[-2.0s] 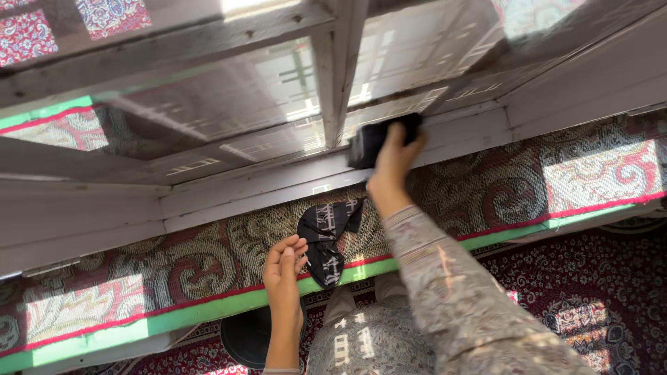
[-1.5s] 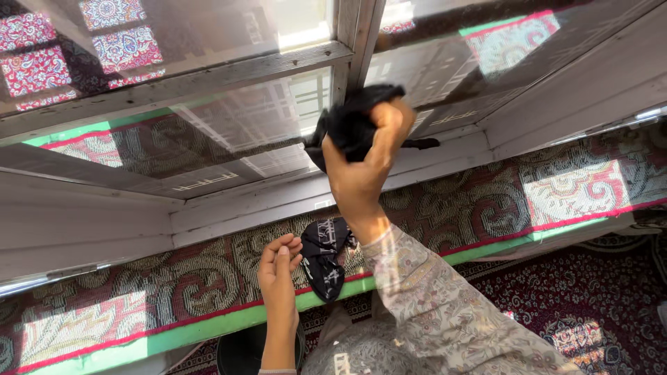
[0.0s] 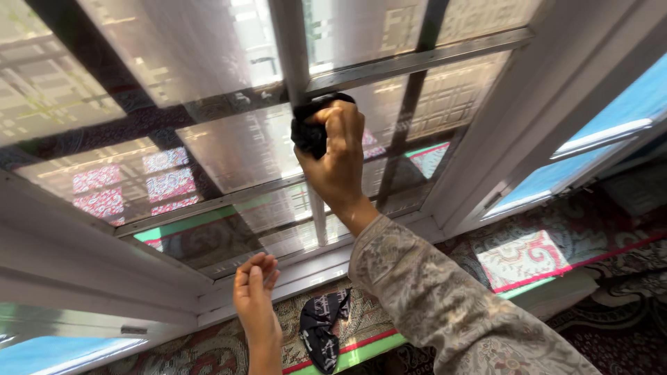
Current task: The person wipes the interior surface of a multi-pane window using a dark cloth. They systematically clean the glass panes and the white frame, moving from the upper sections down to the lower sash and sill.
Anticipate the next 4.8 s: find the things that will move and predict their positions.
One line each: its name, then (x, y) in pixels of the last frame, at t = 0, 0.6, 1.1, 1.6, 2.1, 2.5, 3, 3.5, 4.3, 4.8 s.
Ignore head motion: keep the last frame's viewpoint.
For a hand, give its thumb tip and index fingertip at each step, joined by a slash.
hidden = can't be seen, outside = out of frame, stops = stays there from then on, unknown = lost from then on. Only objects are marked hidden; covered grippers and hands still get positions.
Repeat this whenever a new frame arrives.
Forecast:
plain black cloth: (315, 125) (472, 115) (480, 93) (417, 153) (350, 148) (441, 131) (342, 183) (322, 134) (404, 186) (356, 244)
left hand: (254, 269)/(261, 259) (280, 243)/(286, 232) (294, 238)/(300, 229) (267, 243)/(273, 232) (266, 252)/(271, 243) (259, 263)/(265, 253) (230, 293)/(236, 282) (240, 302)/(246, 291) (268, 302)/(272, 295) (275, 319)/(279, 314)
right hand: (305, 144)/(324, 120) (456, 114)/(484, 103) (469, 92)/(492, 81) (405, 154)/(421, 142) (339, 164)/(347, 149) (427, 130)/(440, 123) (327, 191)/(337, 179) (305, 146)/(319, 137) (395, 185)/(403, 178) (361, 237)/(373, 231)

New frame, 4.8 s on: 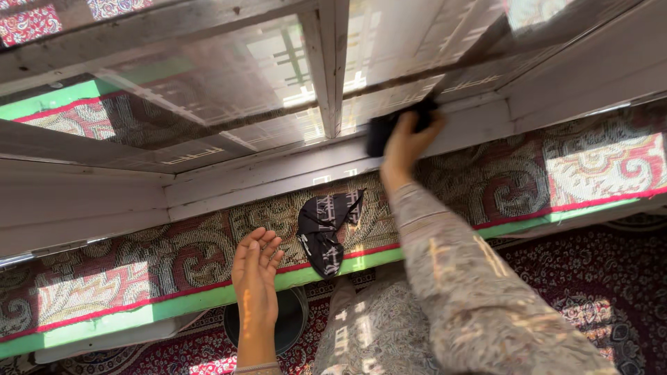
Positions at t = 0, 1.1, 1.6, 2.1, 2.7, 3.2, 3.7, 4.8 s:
plain black cloth: (396, 127) (503, 44) (593, 40) (435, 95) hidden outside outside (451, 183)
left hand: (255, 242)/(262, 232) (279, 212)/(289, 202) (270, 218)/(280, 207) (259, 234)/(271, 222) (181, 242)/(198, 218) (216, 225)/(232, 204) (240, 220)/(252, 201) (325, 251)/(313, 222)
right hand: (409, 116)/(432, 109) (466, 56)/(502, 41) (598, 14)/outside (405, 104)/(426, 88) unknown

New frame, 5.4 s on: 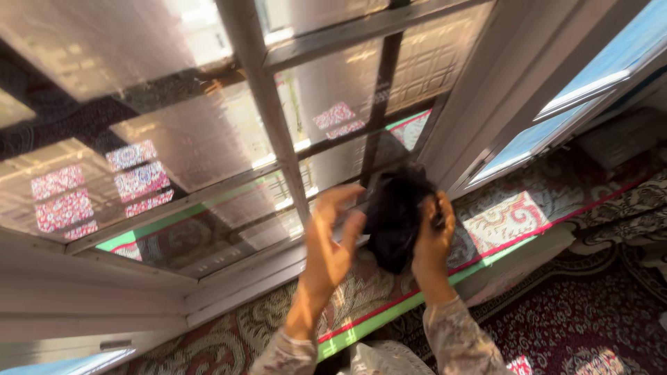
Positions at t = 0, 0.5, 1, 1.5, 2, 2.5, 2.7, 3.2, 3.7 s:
black cloth with white pattern: (398, 214) (471, 43) (416, 51) (411, 48) (264, 103) (325, 122) (329, 105) (383, 83) (358, 195)
left hand: (357, 212)/(353, 189) (271, 70)/(203, 30) (275, 77)/(199, 45) (312, 152)/(254, 130) (238, 208)/(173, 193) (243, 230)/(194, 208) (255, 241)/(216, 217) (278, 246)/(246, 224) (338, 204)/(331, 198)
right hand: (428, 199)/(432, 185) (433, 55)/(476, 25) (413, 60)/(434, 33) (422, 36)/(442, 22) (272, 104)/(276, 87) (327, 123)/(332, 105) (329, 105)/(335, 105) (386, 87)/(392, 78) (359, 182)/(357, 171)

